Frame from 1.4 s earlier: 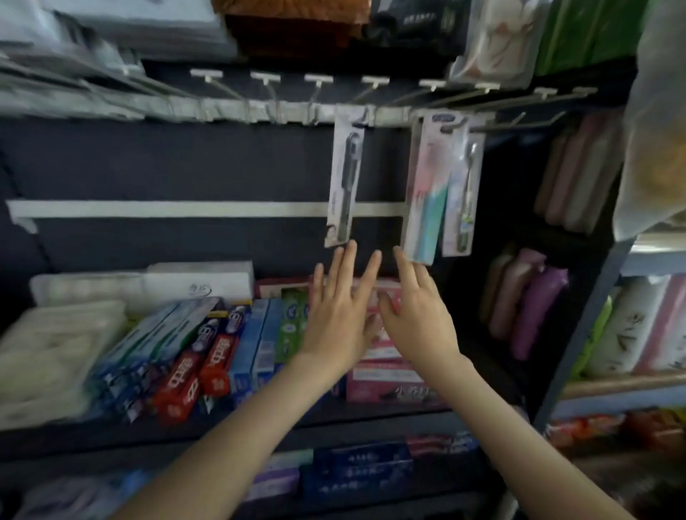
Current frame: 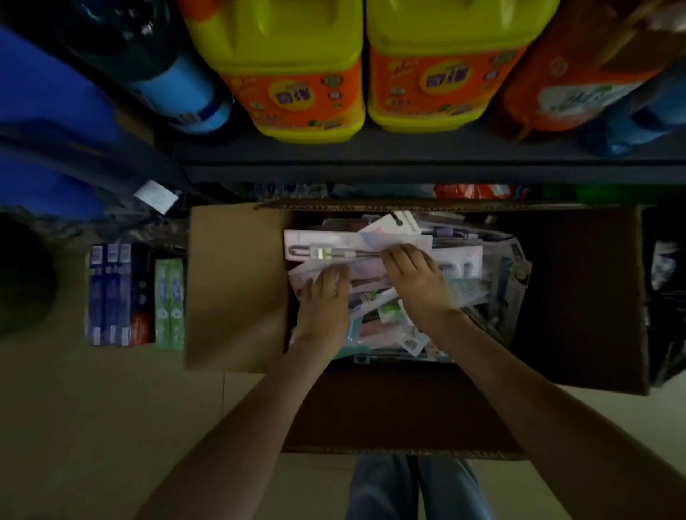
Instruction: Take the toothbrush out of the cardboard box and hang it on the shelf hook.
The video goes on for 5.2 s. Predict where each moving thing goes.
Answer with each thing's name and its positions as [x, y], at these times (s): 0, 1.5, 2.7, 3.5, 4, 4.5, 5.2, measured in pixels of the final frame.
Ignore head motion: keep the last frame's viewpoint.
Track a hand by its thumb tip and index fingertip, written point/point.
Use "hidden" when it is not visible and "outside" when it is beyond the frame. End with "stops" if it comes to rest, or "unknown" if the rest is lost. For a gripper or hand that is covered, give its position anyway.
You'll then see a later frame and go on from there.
white toothbrush in pale pink pack: [359, 247] [563, 397] hidden hidden hidden hidden hidden
left hand: [346, 300]/[342, 256] [226, 482]/[172, 269] unknown

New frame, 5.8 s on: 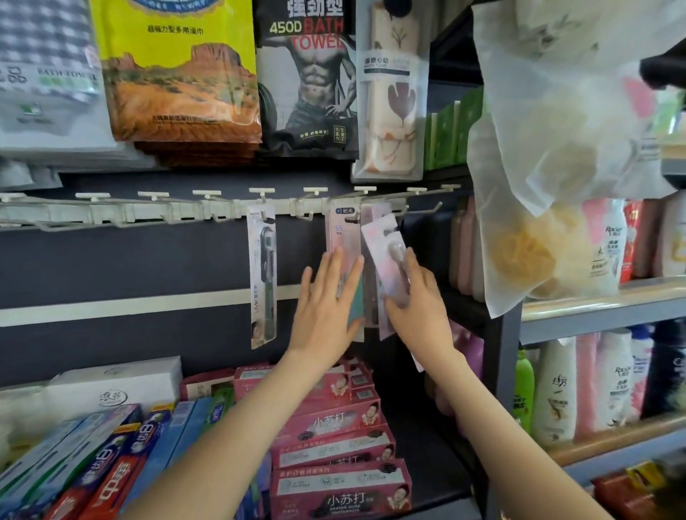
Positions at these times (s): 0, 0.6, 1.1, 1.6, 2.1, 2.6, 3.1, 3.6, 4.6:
white toothbrush in pale pink pack: [396, 283] [386, 267] stops
left hand: [361, 322]/[354, 256] [345, 298]/[346, 242] [332, 351]/[342, 293] outside outside outside outside outside outside
right hand: [385, 292]/[411, 244] [370, 264]/[401, 232] [352, 324]/[380, 288] outside outside outside outside outside outside

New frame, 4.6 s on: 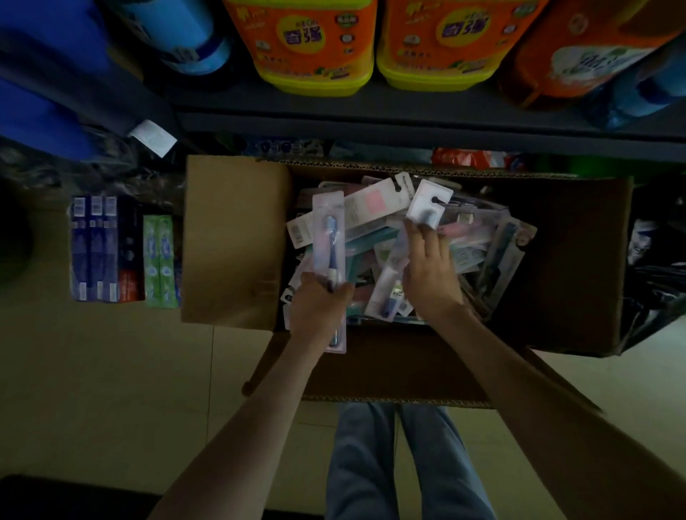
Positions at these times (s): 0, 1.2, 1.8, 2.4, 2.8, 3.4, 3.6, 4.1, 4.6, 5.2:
blue toothbrush in pale pink pack: [330, 270] [257, 387] hidden hidden hidden hidden hidden hidden hidden hidden
blue toothbrush in pale pink pack: [407, 252] [509, 254] hidden hidden hidden hidden hidden hidden hidden hidden
left hand: [348, 281]/[328, 284] [354, 347]/[291, 343] unknown
right hand: [409, 265]/[409, 217] [463, 329]/[592, 178] unknown

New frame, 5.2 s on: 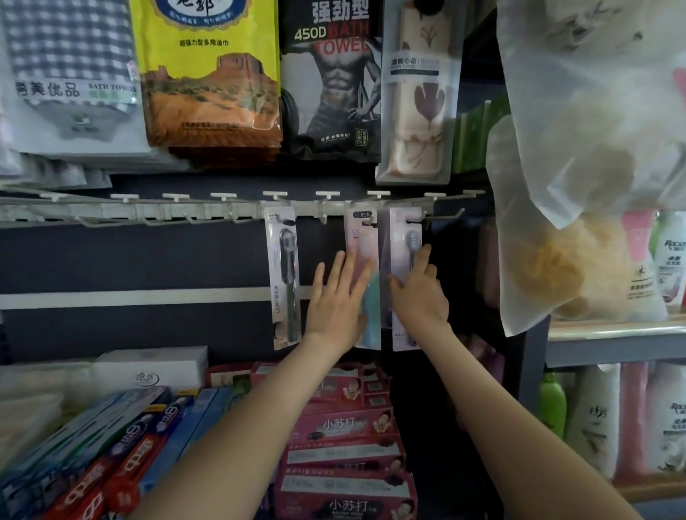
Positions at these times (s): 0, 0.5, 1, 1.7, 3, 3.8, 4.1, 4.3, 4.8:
left hand: [366, 307]/[367, 253] [278, 505]/[262, 421] outside outside outside outside outside outside outside
right hand: [391, 272]/[430, 243] [297, 443]/[319, 397] outside outside outside outside outside outside outside

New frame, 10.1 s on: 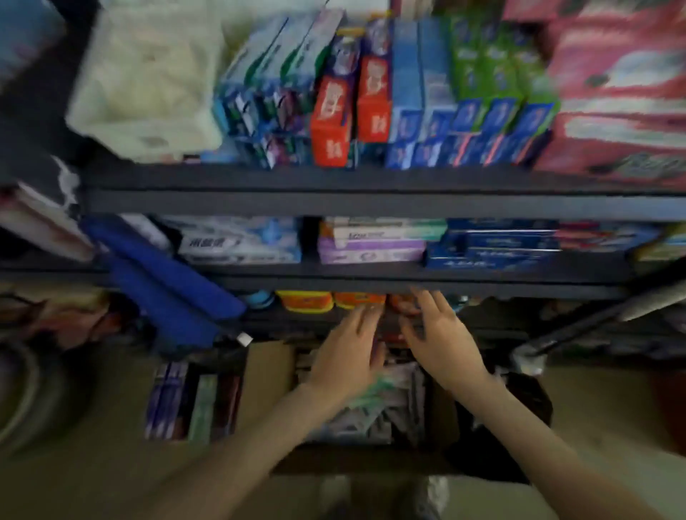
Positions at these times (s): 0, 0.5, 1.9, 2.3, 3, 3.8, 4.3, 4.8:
green toothbrush in pink-green pack: hidden [368, 392] [320, 394] [320, 393] [302, 399] [286, 380] [297, 244] outside
green toothbrush in pink-green pack: hidden [371, 374] [371, 399] [363, 406] [323, 396] [331, 368] [400, 211] hidden
left hand: [380, 347]/[378, 311] [316, 415]/[314, 388] [320, 414]/[307, 401] [323, 411]/[310, 401] [308, 413]/[294, 408] [308, 394]/[287, 390] [342, 268]/[295, 256] outside
right hand: [400, 320]/[404, 285] [378, 401]/[380, 377] [363, 408]/[361, 382] [355, 417]/[352, 396] [327, 413]/[332, 394] [325, 397]/[344, 373] [359, 282]/[411, 243] unknown

